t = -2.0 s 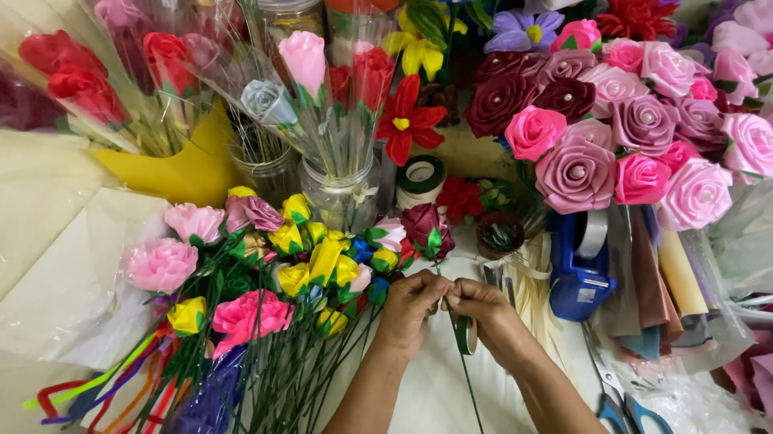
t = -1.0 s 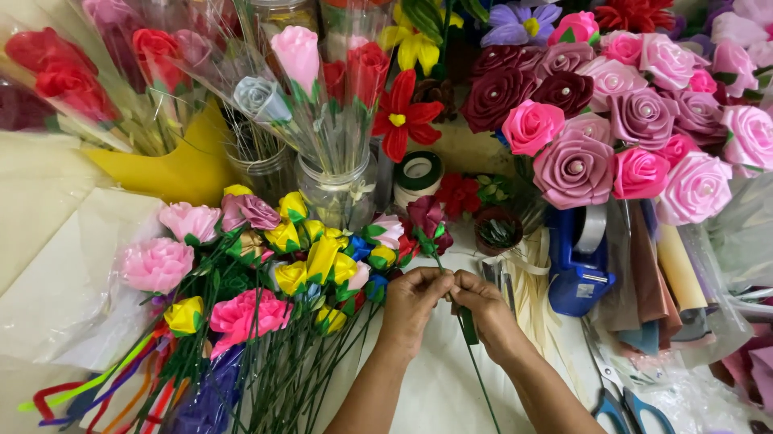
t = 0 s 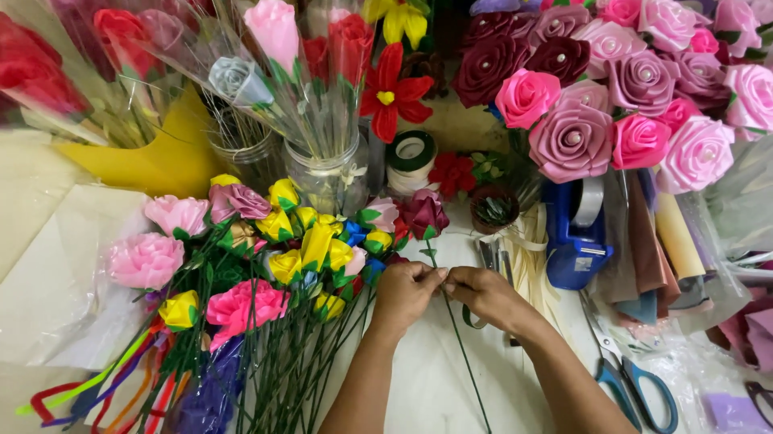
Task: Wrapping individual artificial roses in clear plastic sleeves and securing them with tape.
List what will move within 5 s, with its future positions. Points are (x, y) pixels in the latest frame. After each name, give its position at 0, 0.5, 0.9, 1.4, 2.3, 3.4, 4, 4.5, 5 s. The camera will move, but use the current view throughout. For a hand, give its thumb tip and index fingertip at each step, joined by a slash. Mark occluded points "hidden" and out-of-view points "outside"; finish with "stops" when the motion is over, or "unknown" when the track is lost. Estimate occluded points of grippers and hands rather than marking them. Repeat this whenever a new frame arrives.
burgundy artificial rose with green stem: (441, 285) (450, 299) (456, 300) (459, 297) (462, 305) (463, 305) (465, 304) (479, 308) (489, 312)
blue-handled scissors: (618, 364) (618, 364) (624, 365) (653, 390) (511, 364) (505, 363) (537, 372) stops
left hand: (445, 270)/(442, 281) (451, 279)/(450, 288) (457, 275)/(451, 291) (458, 273)/(454, 286) (460, 272)/(463, 285) (457, 268)/(462, 278) (461, 267)/(467, 280) (472, 275)/(480, 285) (488, 290)/(494, 292)
right hand: (450, 286)/(449, 297) (516, 309)/(518, 296) (630, 418)/(651, 390) outside/(671, 423) (522, 370)/(508, 400) (504, 368)/(506, 389) (552, 398)/(558, 386) (548, 368)/(526, 372) (489, 361)/(485, 385)

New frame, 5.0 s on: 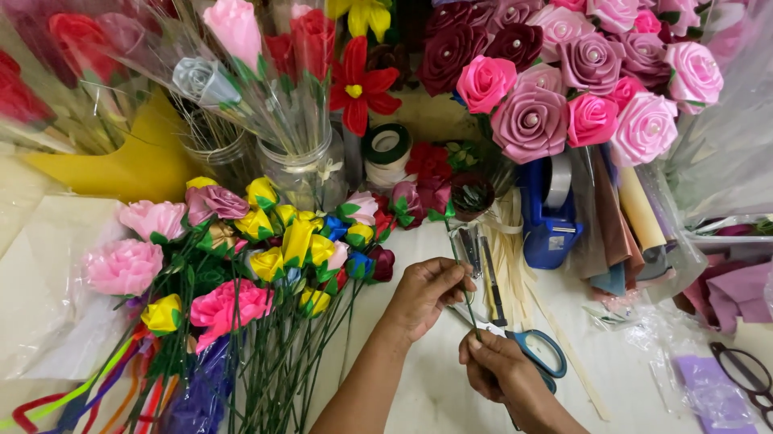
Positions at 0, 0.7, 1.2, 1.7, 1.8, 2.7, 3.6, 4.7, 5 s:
burgundy artificial rose with green stem: (466, 292) (465, 293) (471, 286) (470, 286) (470, 288) (421, 260) (425, 265) (442, 271) (440, 272)
small roll of green floral tape: (459, 289) (459, 289) (459, 289) (459, 289) (459, 289) (459, 289) (459, 293) (562, 301) (569, 298)
left hand: (464, 271)/(470, 272) (464, 270)/(473, 275) (476, 281)/(473, 282) (476, 282)/(474, 284) (478, 284)/(475, 286) (412, 241)/(422, 240) (421, 248)/(436, 237) (443, 264)/(458, 246) (442, 263)/(455, 247)
right hand: (468, 338)/(466, 361) (490, 324)/(470, 330) (489, 242)/(479, 278) (493, 250)/(488, 262) (497, 250)/(489, 260) (488, 364)/(474, 367) (477, 311)/(472, 300) (571, 305)/(579, 288) (694, 303)/(692, 290)

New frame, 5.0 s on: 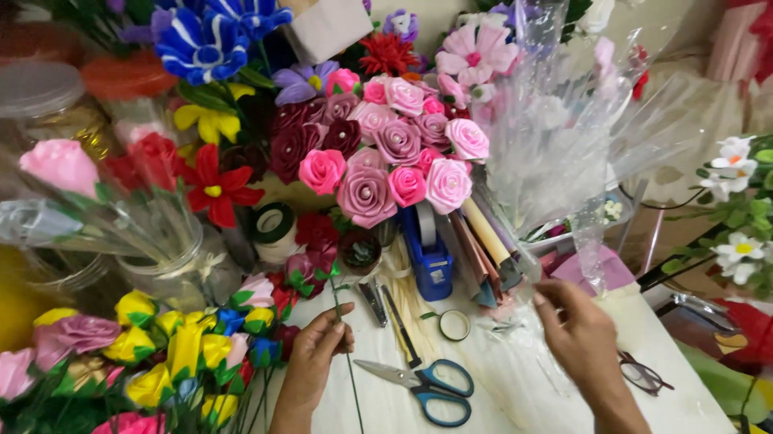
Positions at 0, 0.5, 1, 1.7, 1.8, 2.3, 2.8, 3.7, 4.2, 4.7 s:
burgundy artificial rose with green stem: (343, 333) (338, 331) (344, 338) (587, 311) (564, 287) (487, 268) (390, 275) (289, 334) (217, 355) (253, 356)
clear dotted plastic sleeve: (588, 229) (590, 221) (646, 176) (542, 284) (529, 279) (490, 242) (443, 278) (364, 349) (315, 371) (310, 358)
cream paper piece: (630, 316) (630, 316) (630, 316) (583, 319) (577, 319) (545, 321) (559, 324) (490, 403) (576, 305) hidden
left hand: (342, 324)/(353, 305) (334, 321)/(343, 302) (339, 324)/(350, 312) (548, 303)/(556, 295) (541, 284)/(546, 288) (506, 267)/(502, 278) (444, 294)/(444, 282) (296, 338)/(298, 322) (233, 364)/(233, 347) (259, 356)/(261, 340)
right hand: (535, 301)/(533, 290) (578, 232)/(584, 239) (619, 221)/(610, 214) (539, 308)/(539, 278) (530, 305)/(550, 266) (577, 288)/(546, 272) (582, 276)/(554, 288) (545, 375)/(531, 378) (602, 285)/(599, 286) unknown

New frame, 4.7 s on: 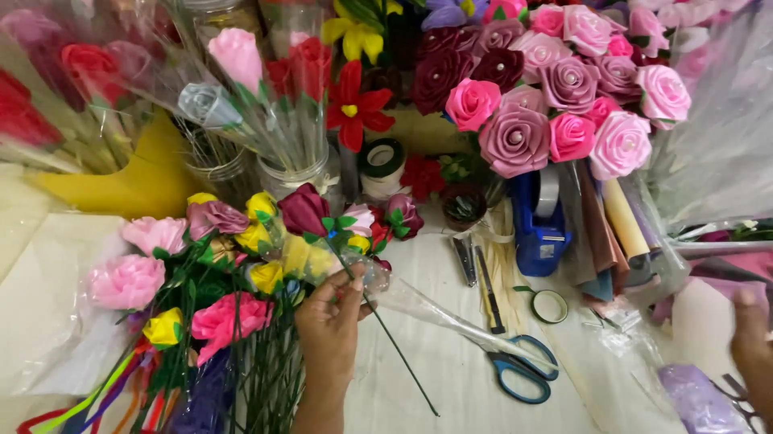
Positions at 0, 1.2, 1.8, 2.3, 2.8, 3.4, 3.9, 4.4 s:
burgundy artificial rose with green stem: (353, 280) (180, 321) (132, 279) (341, 275) (374, 266) (341, 219) (341, 221) (352, 258)
clear dotted plastic sleeve: (405, 297) (466, 274) (457, 308) (447, 301) (432, 292) (412, 266) (403, 274) (404, 282)
left hand: (359, 281)/(362, 267) (214, 322)/(209, 304) (165, 279)/(160, 263) (349, 280)/(363, 271) (391, 291)/(360, 241) (298, 203)/(328, 170) (226, 179)/(305, 180) (294, 198)/(289, 144)

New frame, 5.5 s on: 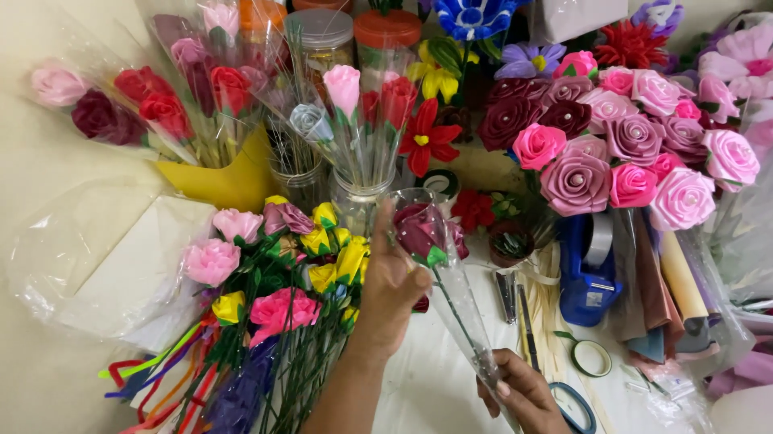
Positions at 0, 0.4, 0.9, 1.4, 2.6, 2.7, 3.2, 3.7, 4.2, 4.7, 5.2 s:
burgundy artificial rose with green stem: (440, 283) (437, 297) (461, 311) (485, 333) (496, 355) (501, 362) (522, 376) (524, 375) (538, 380) (530, 379) (524, 376)
clear dotted plastic sleeve: (448, 293) (441, 303) (465, 314) (484, 337) (499, 358) (501, 365) (521, 380) (525, 379) (539, 383) (532, 382) (524, 379)
left hand: (431, 270)/(397, 205) (447, 274)/(474, 254) (497, 307)/(493, 315) (525, 343)/(516, 337) (520, 349)/(526, 346) (526, 347)/(529, 312) (562, 327)/(563, 323) (556, 327)/(562, 331) (556, 325)/(566, 328) (557, 324)/(563, 326) (546, 311)/(551, 315)
right hand: (497, 382)/(478, 370) (532, 347)/(505, 323) (561, 257)/(553, 276) (599, 286)/(598, 298) (586, 306)/(585, 313) (578, 312)/(580, 320) (571, 319)/(566, 325) (617, 317)/(608, 324) (598, 336)/(590, 336) (576, 326)/(573, 325) (579, 333)/(579, 336)

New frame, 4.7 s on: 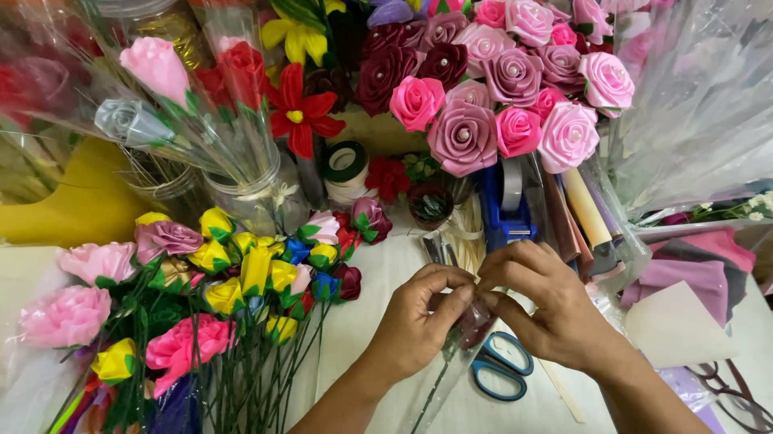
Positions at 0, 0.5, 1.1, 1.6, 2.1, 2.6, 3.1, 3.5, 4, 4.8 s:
burgundy artificial rose with green stem: (451, 357) (445, 354) (444, 357) (442, 367) (456, 377) (453, 365) (430, 311) (349, 271) (311, 285) (272, 292)
clear dotted plastic sleeve: (453, 359) (446, 358) (447, 362) (445, 369) (460, 382) (455, 369) (433, 296) (349, 271) (311, 285) (272, 294)
left hand: (469, 291)/(478, 290) (460, 278)/(467, 280) (454, 316)/(465, 294) (461, 337)/(461, 316) (501, 342)/(490, 311) (497, 348)/(488, 301) (465, 290)/(394, 208) (343, 226)/(320, 210) (227, 235)/(246, 226) (148, 250)/(180, 232)
right hand: (485, 292)/(482, 291) (488, 300)/(489, 301) (463, 285)/(470, 290) (538, 253)/(526, 255) (487, 297)/(497, 301) (515, 253)/(495, 259) (461, 379)/(445, 337) (411, 372)/(405, 349) (472, 380)/(465, 389) (481, 386)/(473, 408)

